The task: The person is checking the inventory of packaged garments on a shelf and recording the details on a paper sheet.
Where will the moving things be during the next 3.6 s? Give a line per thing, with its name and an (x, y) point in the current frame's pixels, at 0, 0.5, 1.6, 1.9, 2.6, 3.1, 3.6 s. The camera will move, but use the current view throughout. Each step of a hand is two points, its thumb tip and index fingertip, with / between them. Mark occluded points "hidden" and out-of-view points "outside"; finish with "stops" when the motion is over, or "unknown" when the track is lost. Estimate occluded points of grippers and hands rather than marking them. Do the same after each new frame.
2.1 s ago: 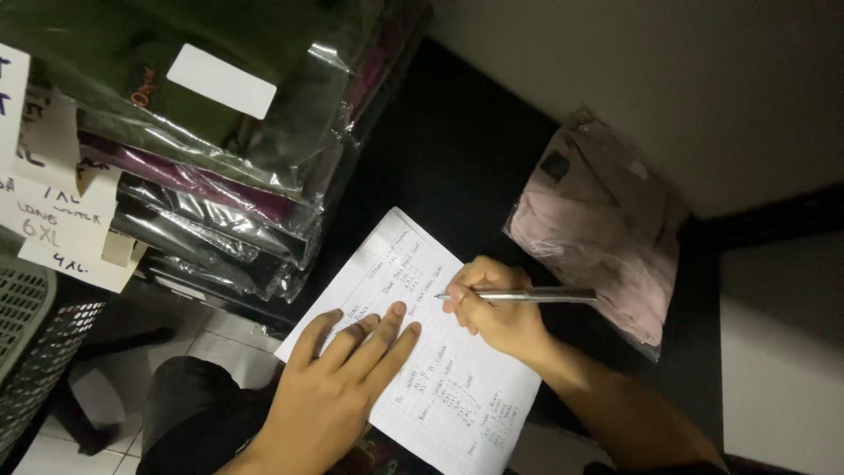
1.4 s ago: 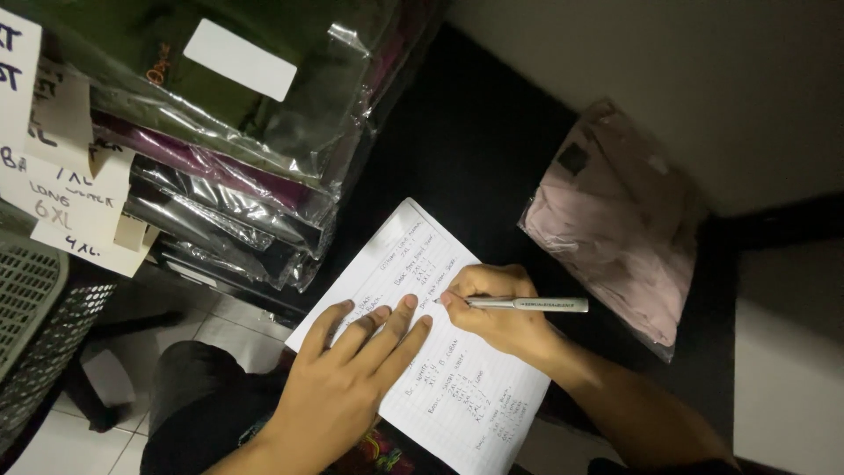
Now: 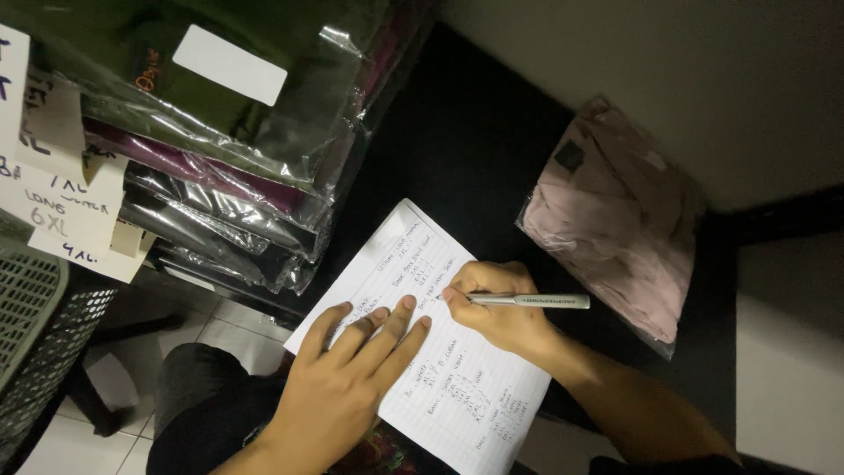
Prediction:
silver pen: (520, 300) (519, 301) (524, 299) (527, 294) (538, 285) (522, 291) (579, 307)
left hand: (376, 350)/(424, 322) (379, 351)/(423, 321) (378, 351)/(426, 321) (385, 349)/(426, 320) (384, 350)/(428, 323) (381, 348)/(419, 338) (409, 449)/(413, 356)
right hand: (445, 292)/(457, 301) (444, 294)/(455, 298) (449, 288)/(458, 296) (452, 284)/(464, 296) (468, 273)/(474, 284) (453, 281)/(470, 294) (530, 246)/(503, 255)

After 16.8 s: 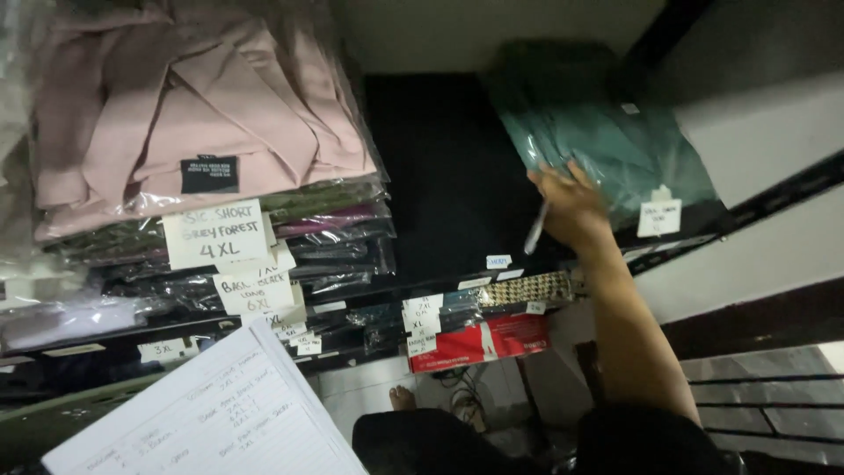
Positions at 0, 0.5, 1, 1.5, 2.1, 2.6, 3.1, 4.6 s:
white lined notebook: hidden hidden hidden (483, 220) (474, 238) (483, 249) (491, 248) (491, 248)
silver pen: (537, 227) (719, 210) (666, 251) (532, 216) (545, 212) (564, 206) (609, 227) (651, 170)
green garment in plastic bag with XL label: (600, 139) (600, 139) (600, 139) (600, 139) (600, 139) (600, 139) (600, 139) (601, 117)
right hand: (537, 193)/(538, 185) (706, 187)/(727, 183) (626, 217)/(606, 222) (514, 206)/(534, 194) (536, 192)/(530, 189) (538, 198)/(516, 215) (579, 214)/(603, 210) (628, 180)/(630, 136)

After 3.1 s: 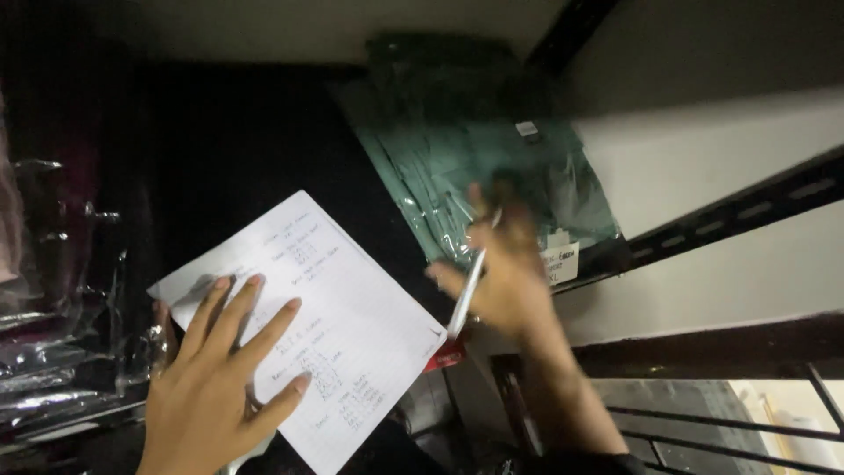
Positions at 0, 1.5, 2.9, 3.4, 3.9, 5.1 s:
silver pen: (471, 284) (523, 210) (602, 143) (608, 80) (558, 208) (520, 346)
green garment in plastic bag with XL label: (488, 158) (463, 136) (486, 91) (510, 56) (458, 139) (461, 144)
right hand: (435, 266)/(465, 260) (495, 222)/(499, 164) (558, 115)/(565, 103) (623, 87)/(627, 100) (521, 192)/(529, 174) (523, 304)/(522, 319)

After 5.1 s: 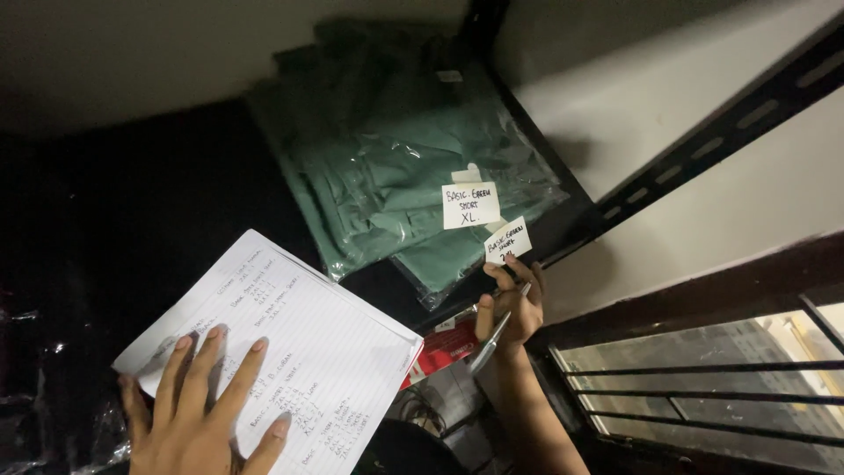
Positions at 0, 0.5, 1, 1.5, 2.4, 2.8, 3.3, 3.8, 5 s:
white lined notebook: (270, 363) (270, 363) (270, 363) (270, 363) (270, 363) (270, 363) (277, 373) (301, 368) (301, 368)
silver pen: (494, 336) (493, 330) (490, 330) (483, 326) (479, 325) (538, 322) (323, 287) (341, 303) (317, 316)
left hand: (288, 421)/(260, 344) (287, 421)/(257, 344) (287, 421)/(256, 345) (286, 419)/(256, 345) (282, 417)/(251, 350) (273, 409)/(247, 354) (271, 438)/(234, 365) outside/(231, 381) (238, 457)/(216, 386)
right hand: (489, 295)/(494, 308) (489, 290)/(495, 306) (490, 292)/(488, 295) (490, 298)/(495, 305) (487, 298)/(493, 302) (544, 318)/(516, 286) (277, 295)/(268, 314) (286, 347)/(283, 338) (269, 343)/(289, 348)

